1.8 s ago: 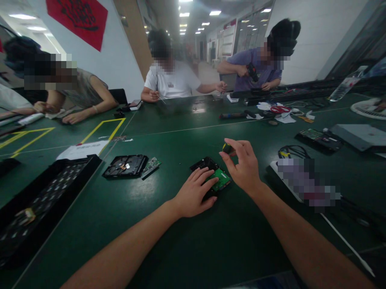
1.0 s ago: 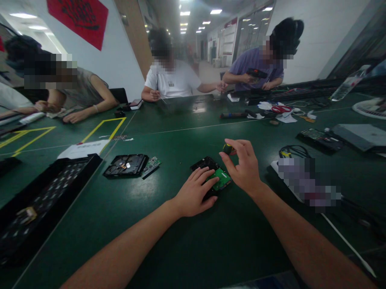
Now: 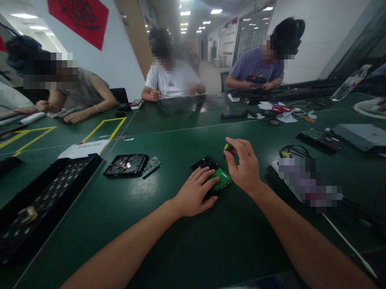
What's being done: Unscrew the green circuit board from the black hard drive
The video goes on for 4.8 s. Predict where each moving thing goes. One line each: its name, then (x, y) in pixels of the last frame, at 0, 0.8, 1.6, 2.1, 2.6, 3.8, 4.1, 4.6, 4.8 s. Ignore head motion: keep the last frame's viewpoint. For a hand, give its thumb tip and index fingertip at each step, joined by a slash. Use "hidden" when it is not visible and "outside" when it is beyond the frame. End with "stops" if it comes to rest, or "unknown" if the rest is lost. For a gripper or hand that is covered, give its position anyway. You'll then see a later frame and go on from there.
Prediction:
right hand: (228, 152)/(225, 139) (226, 153)/(226, 140) (231, 151)/(228, 134) (227, 152)/(225, 136) (225, 153)/(225, 137) (224, 153)/(226, 137) (225, 152)/(228, 135) (228, 147)/(226, 143) (230, 145)/(224, 144)

